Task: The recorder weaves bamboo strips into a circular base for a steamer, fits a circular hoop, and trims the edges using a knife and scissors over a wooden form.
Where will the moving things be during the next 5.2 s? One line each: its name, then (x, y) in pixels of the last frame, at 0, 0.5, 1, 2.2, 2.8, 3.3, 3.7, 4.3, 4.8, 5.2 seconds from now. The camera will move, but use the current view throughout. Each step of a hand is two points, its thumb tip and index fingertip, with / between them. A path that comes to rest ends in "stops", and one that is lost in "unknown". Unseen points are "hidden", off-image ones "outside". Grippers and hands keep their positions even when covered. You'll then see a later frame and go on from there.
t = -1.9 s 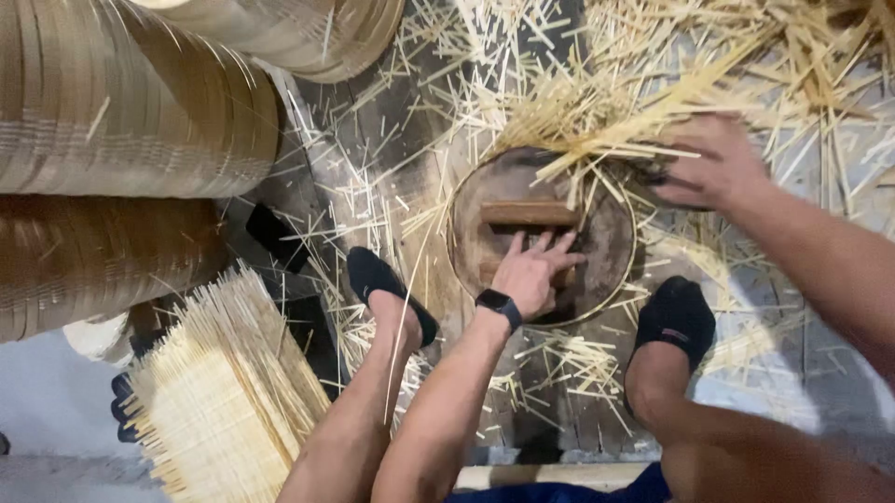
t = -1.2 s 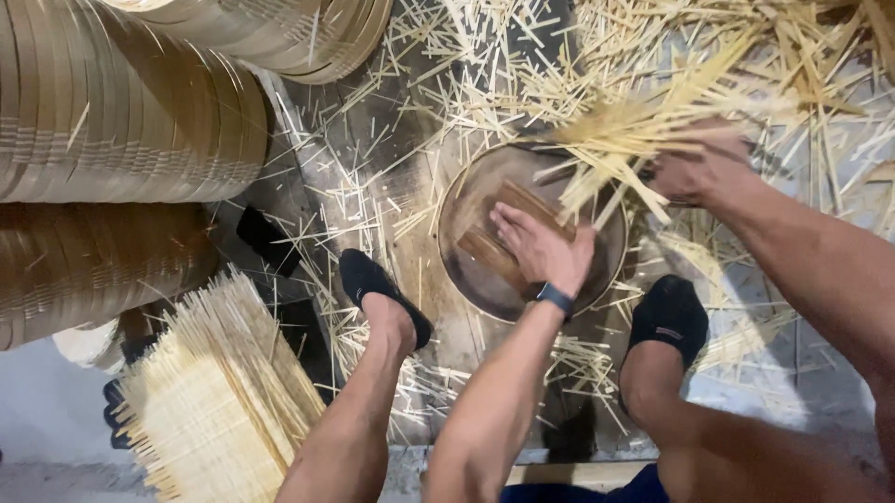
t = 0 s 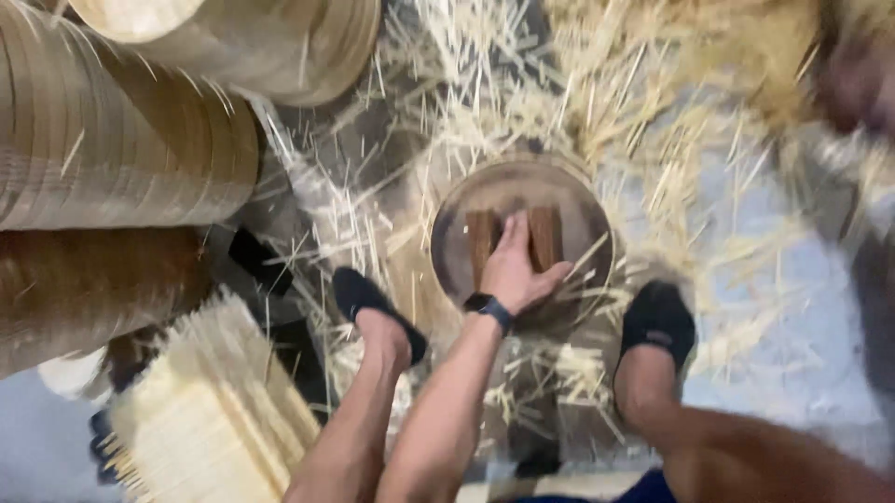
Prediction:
round wooden form with two handles: (522, 243) (549, 262) (546, 268) (536, 230) (561, 220) (571, 211) (673, 280) (539, 240) (514, 235) (492, 230)
round woven bamboo tray: (522, 243) (544, 261) (542, 267) (536, 224) (541, 196) (551, 178) (486, 186) (496, 220) (510, 210) outside
left hand: (565, 261)/(516, 208) (539, 156)/(517, 165) (538, 159)/(525, 162) (495, 302)/(503, 306) (503, 275)/(473, 225) (501, 213)/(485, 178) (394, 195)/(391, 167) (387, 168)/(397, 173) (567, 305)/(577, 259) (336, 119)/(362, 88)
right hand: (821, 162)/(832, 148) (648, 241)/(658, 224) (614, 235)/(625, 238) (616, 268)/(614, 283) (570, 228)/(548, 203) (566, 235)/(546, 205) (727, 287)/(684, 271) (622, 289)/(610, 277) (621, 313)/(612, 299) (618, 311)/(608, 299)

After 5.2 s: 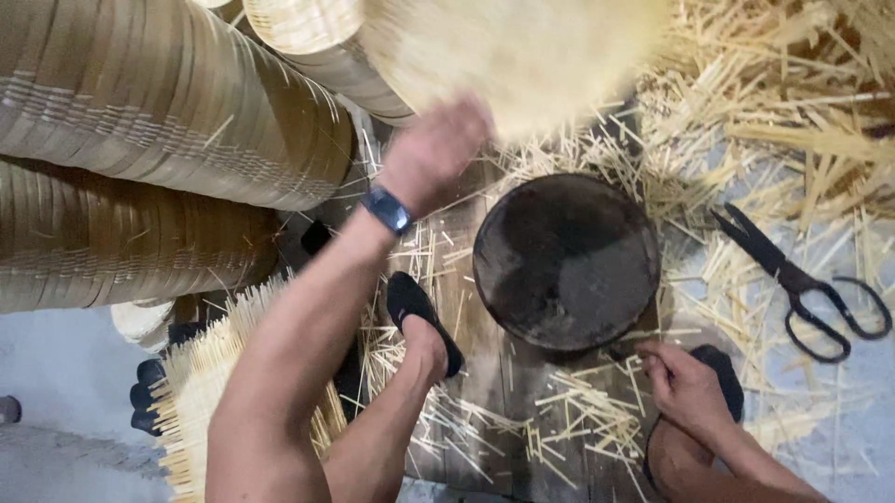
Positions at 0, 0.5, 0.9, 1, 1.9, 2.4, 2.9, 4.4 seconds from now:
round woven bamboo tray: (515, 35) outside stops
woven bamboo mat: (231, 408) (231, 408) (231, 408) (231, 408) (224, 401) (234, 400) (196, 360) (580, 253)
left hand: (456, 135)/(486, 116) (353, 19)/outside (362, 56)/outside (354, 130)/(323, 69) (331, 380)/(327, 341) (329, 420)/(337, 383) (432, 390)/(462, 345) (523, 298)/(485, 292)
right hand: (649, 360)/(641, 347) (653, 366)/(643, 350) (649, 358)/(641, 346) (650, 356)/(642, 343) (641, 348)/(636, 334) (641, 347)/(634, 332) (661, 339)/(651, 329) (678, 267)/(691, 264)

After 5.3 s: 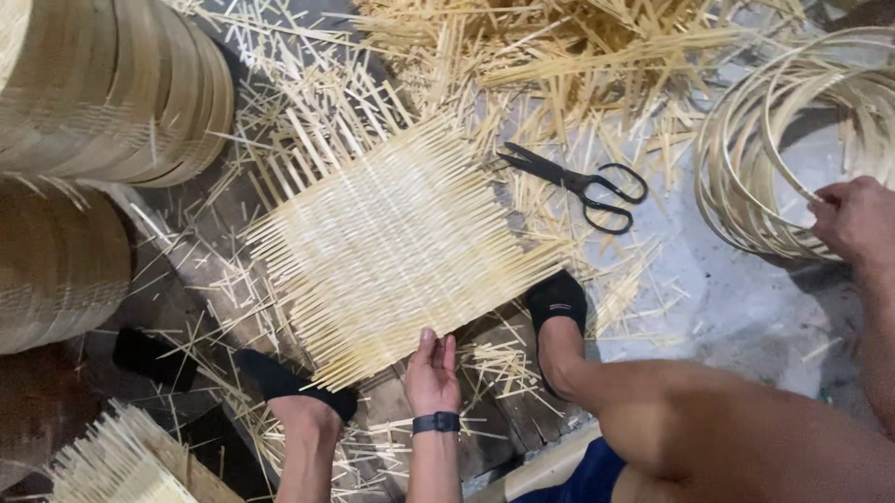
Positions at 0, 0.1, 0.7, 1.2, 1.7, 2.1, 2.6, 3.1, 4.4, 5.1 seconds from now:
woven bamboo mat: (392, 249) (386, 219) stops
bamboo hoop: (846, 129) (855, 102) (509, 178) (407, 207) (363, 187) (362, 176) (376, 214) (392, 213) (406, 219) (402, 211)
left hand: (426, 334)/(428, 334) (443, 337)/(447, 335) (374, 159)/(394, 155) (249, 234)/(273, 274) (228, 260)/(258, 250) (237, 247)/(261, 275) (282, 266)/(273, 254) (317, 265)/(310, 262) (334, 271)/(320, 266) (340, 150)/(337, 142)
right hand: (821, 204)/(824, 198) (851, 197)/(851, 194) (560, 59)/(536, 34) (425, 46)/(462, 83) (458, 84)/(441, 107) (475, 75)/(467, 107) (445, 153)/(443, 141) (457, 162)/(461, 150) (456, 187)/(454, 153) (425, 314)/(440, 301)

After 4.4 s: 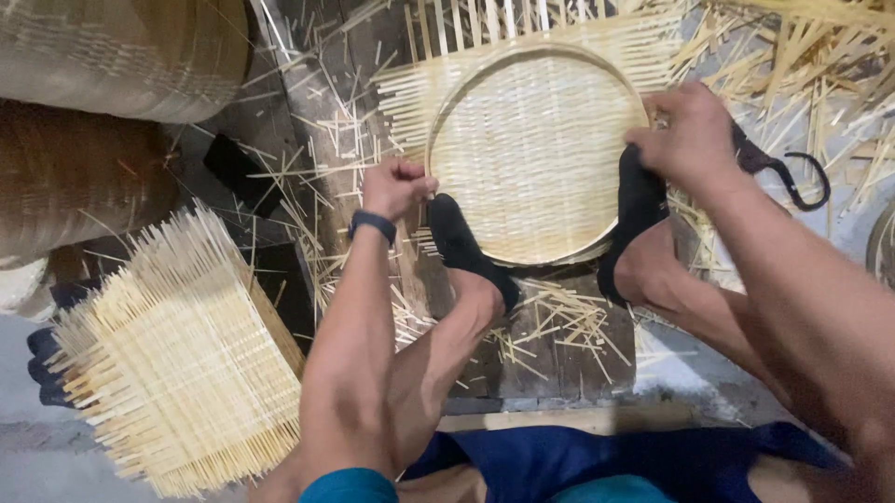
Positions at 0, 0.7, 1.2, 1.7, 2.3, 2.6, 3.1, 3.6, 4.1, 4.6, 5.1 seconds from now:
woven bamboo mat: (537, 151) (537, 151) (537, 151) (537, 151) (528, 145) (521, 154) (520, 158) (527, 156) (527, 159) (512, 141) (495, 129)
bamboo hoop: (538, 154) (536, 142) (531, 141) (532, 137) (528, 148) (521, 158) (520, 160) (527, 159) (527, 160) (511, 141) (494, 129)
left hand: (433, 179)/(420, 168) (500, 42)/(498, 32) (496, 41)/(494, 34) (488, 42)/(486, 42) (503, 45)/(502, 54) (499, 47)/(486, 80) (495, 55)/(478, 78) (420, 93)/(414, 87) (428, 100)/(433, 121) (407, 146)/(408, 157) (369, 144)/(392, 129)
right hand: (618, 140)/(636, 98) (516, 263)/(533, 254) (537, 242)/(542, 252) (503, 253)/(495, 199) (525, 43)/(528, 47) (539, 42)/(541, 48) (574, 48)/(581, 94) (440, 72)/(486, 86) (483, 45)/(497, 38) (716, 136)/(725, 133) (607, 124)/(624, 126)

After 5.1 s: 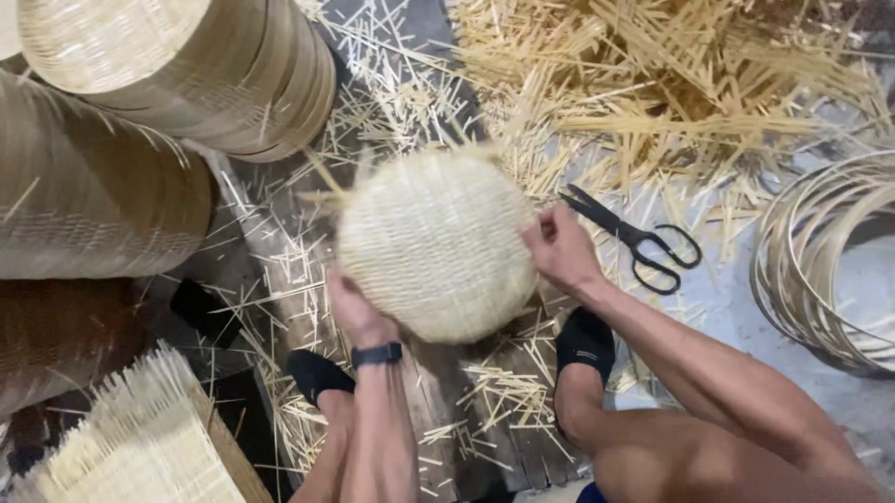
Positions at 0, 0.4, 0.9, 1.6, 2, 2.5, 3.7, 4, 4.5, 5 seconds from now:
large black scissors: (628, 235) (628, 235) (637, 227) (646, 234) (536, 242) (593, 260) (554, 216) (563, 210) (626, 206) (654, 296)
round wooden form with two handles: hidden (477, 254) (484, 256) (469, 252) (464, 263) (469, 267) (477, 266) (477, 266) (472, 275) (472, 275)
woven bamboo mat: (438, 246) (477, 254) (484, 257) (469, 255) (465, 266) (470, 269) (477, 269) (477, 268) (472, 275) (472, 275)
bamboo hoop: (438, 246) (477, 254) (484, 256) (469, 254) (465, 265) (469, 268) (477, 269) (477, 268) (472, 275) (472, 275)
left hand: (337, 272)/(356, 256) (372, 271)/(393, 273) (464, 229)/(400, 240) (508, 284)/(432, 227) (501, 286)/(430, 230) (510, 275)/(428, 233) (504, 297)/(446, 227) (501, 305)/(451, 226) (547, 248)/(506, 193) (488, 96)/(486, 109)
right hand: (525, 230)/(543, 229) (580, 209)/(554, 231) (641, 252)/(656, 234) (636, 268)/(652, 270) (529, 249)/(543, 262) (589, 280)/(631, 277) (574, 239)/(599, 218) (586, 226)/(610, 226) (633, 245)/(626, 264) (654, 343)/(631, 351)

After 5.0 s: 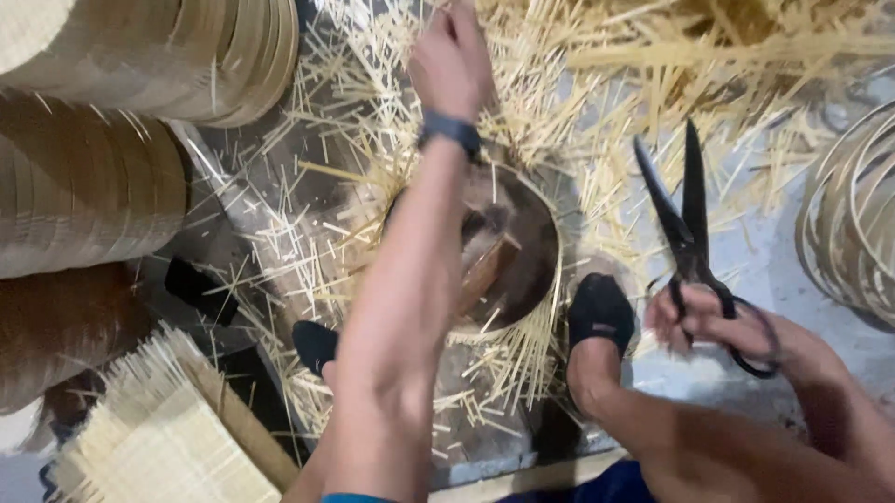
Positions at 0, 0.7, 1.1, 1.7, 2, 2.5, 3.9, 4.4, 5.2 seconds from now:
large black scissors: (692, 263) (569, 150) (542, 151) (555, 147) (552, 145) (533, 153) (574, 150) (576, 144) (561, 150)
left hand: (469, 13)/(470, 31) (519, 241)/(414, 251) (522, 255)/(424, 225) (508, 288)/(436, 215) (501, 303)/(452, 215) (521, 243)/(443, 205) (516, 281)/(495, 234) (522, 284)/(508, 259) (507, 298)/(497, 288)
right hand: (690, 317)/(663, 320) (599, 161)/(637, 161) (573, 170)/(618, 165) (594, 165)/(626, 153) (582, 168)/(614, 150) (568, 173)/(604, 138) (607, 169)/(646, 150) (611, 152)/(642, 142) (593, 157)/(613, 147)

